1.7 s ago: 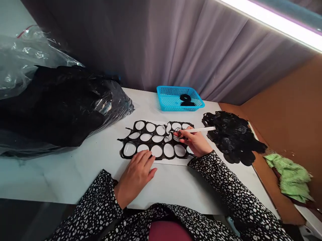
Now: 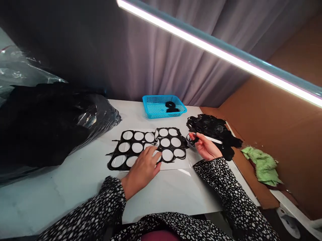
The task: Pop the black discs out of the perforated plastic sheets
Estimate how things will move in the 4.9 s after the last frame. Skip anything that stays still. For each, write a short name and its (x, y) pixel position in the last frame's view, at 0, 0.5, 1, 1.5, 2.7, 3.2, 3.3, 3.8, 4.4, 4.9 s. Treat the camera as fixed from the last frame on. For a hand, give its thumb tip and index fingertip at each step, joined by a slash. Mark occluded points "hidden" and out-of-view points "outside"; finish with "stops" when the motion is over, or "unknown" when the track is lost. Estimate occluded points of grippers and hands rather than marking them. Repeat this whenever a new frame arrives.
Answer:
white craft knife: (209, 139) hidden hidden hidden (187, 155) (181, 150) (174, 152) (172, 158) (170, 170) (172, 163)
black perforated sheet: (148, 147) (146, 147) (166, 141) (169, 141) (167, 147) stops
bunch of black rings: (192, 139) (224, 132) (243, 133) (233, 136) (177, 149) (171, 145) (168, 146) (165, 155) (163, 157) (162, 157)
left hand: (159, 162)/(162, 156) (182, 146)/(187, 138) (206, 144)/(202, 137) (159, 172)/(163, 158) (146, 129)/(146, 130) (151, 174)/(156, 162) (151, 175)/(155, 162) (157, 178)/(158, 165) stops
right hand: (195, 133)/(195, 134) (233, 129)/(230, 126) (249, 132)/(250, 134) (240, 132)/(238, 134) (174, 157)/(176, 160) (167, 154)/(168, 157) (161, 157)/(163, 160) (159, 162)/(162, 166) (159, 166)/(159, 168) (159, 164)/(162, 168)

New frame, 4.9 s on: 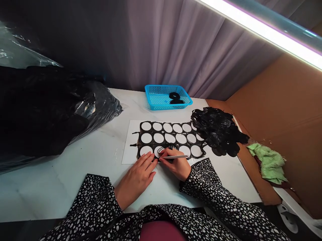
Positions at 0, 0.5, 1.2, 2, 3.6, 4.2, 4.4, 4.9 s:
white craft knife: (174, 157) (177, 149) (175, 138) (171, 140) (209, 122) (203, 107) (216, 115) (169, 125)
bunch of black rings: (164, 151) (171, 137) (163, 136) (160, 138) (192, 117) (207, 108) (204, 109) (165, 123)
left hand: (155, 172)/(159, 160) (154, 171)/(159, 160) (158, 159)/(158, 147) (157, 159)/(158, 146) unknown
right hand: (161, 158)/(163, 161) (173, 141)/(171, 143) (161, 142)/(166, 144) (160, 143)/(163, 146) (197, 114)/(197, 114) (209, 111)/(209, 108) (205, 108)/(208, 110) (157, 129)/(160, 130)

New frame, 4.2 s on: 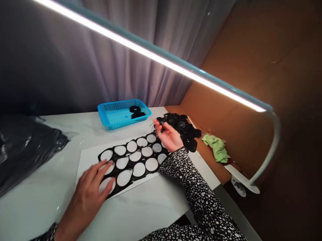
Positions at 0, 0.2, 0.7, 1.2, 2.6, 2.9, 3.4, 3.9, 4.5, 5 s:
white craft knife: (157, 123) (166, 129) (131, 148) (130, 152) (135, 127) (135, 126) (140, 125) hidden hidden hidden
black perforated sheet: (131, 162) (131, 165) (133, 166) (133, 166) (132, 167) (133, 166) (132, 166) (127, 169) stops
bunch of black rings: (160, 123) (156, 126) (126, 147) (127, 146) (124, 137) (124, 135) (129, 133) (125, 160) (127, 160) (128, 160)
left hand: (113, 182)/(113, 164) (116, 175)/(116, 160) (120, 178)/(116, 163) (120, 177)/(118, 164) (129, 166)/(126, 152) (128, 166)/(126, 152) (124, 160)/(122, 146) (116, 163)/(122, 155) (117, 162)/(116, 155) (113, 166)/(114, 156)
right hand: (163, 125)/(162, 122) (156, 124)/(160, 126) (118, 157)/(122, 157) (118, 161)/(120, 161) (123, 127)/(123, 127) (121, 124)/(123, 124) (125, 130)/(129, 131) (131, 150)/(135, 150) stops

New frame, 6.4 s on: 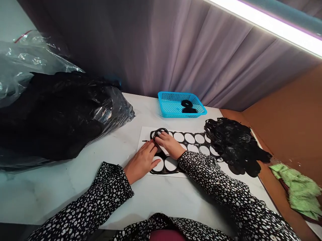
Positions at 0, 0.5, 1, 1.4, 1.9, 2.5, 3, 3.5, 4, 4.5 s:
white craft knife: hidden (195, 125) (174, 147) (190, 133) (172, 146) (170, 148) (175, 146) (186, 145) (180, 161) (191, 191)
black perforated sheet: (182, 150) (180, 151) (184, 151) (181, 150) (182, 150) (183, 150) (182, 149) (183, 151) (183, 150) (180, 143)
bunch of black rings: (159, 134) (190, 127) (162, 145) (171, 135) (165, 143) (160, 146) (172, 131) (169, 153) (163, 158) (167, 201)
left hand: (160, 159)/(159, 152) (157, 156)/(157, 149) (156, 170)/(161, 163) (155, 171)/(160, 163) (155, 171)/(160, 164) (154, 171)/(161, 164) (153, 171)/(160, 166) (147, 174)/(154, 169) (154, 184)/(157, 173) (169, 200)/(188, 174)
right hand: (157, 140)/(156, 142) (189, 123)/(191, 127) (162, 147)/(166, 151) (174, 130)/(177, 131) (158, 151)/(163, 152) (157, 153)/(160, 155) (172, 138)/(170, 141) (169, 149)/(174, 151) (163, 163)/(170, 165) (183, 216)/(184, 209)

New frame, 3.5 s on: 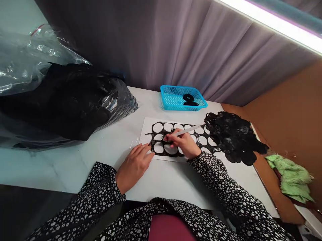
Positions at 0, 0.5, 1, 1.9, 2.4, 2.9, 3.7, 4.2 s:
white craft knife: (184, 131) (178, 145) (185, 164) (206, 149) (205, 162) (208, 166) (220, 133) (218, 131)
black perforated sheet: (182, 141) (183, 140) (180, 134) stops
bunch of black rings: (169, 139) (163, 142) (164, 173) (190, 136) (195, 139) (200, 142) (194, 142) (197, 134)
left hand: (148, 157)/(155, 152) (154, 165)/(157, 156) (167, 175)/(184, 155) (195, 131)/(192, 122) (203, 151)/(205, 107) (207, 154)/(212, 103) (193, 153)/(195, 119) (201, 141)/(199, 104)
right hand: (168, 135)/(173, 137) (163, 146)/(169, 149) (177, 179)/(178, 178) (195, 161)/(198, 160) (192, 145)/(183, 141) (194, 147)/(184, 138) (224, 141)/(215, 145) (219, 138)/(212, 142)

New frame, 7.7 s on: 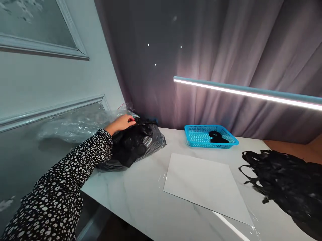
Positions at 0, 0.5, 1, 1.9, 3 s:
white craft knife: hidden (307, 172) (267, 174) (243, 194) (286, 194)
black sheet with discs: (128, 133) (132, 126) (152, 106) (200, 178) (199, 190)
left hand: (136, 124)/(136, 122) (133, 113)/(131, 113) (164, 96)/(164, 102) (192, 149)/(189, 152) (172, 159)/(169, 155)

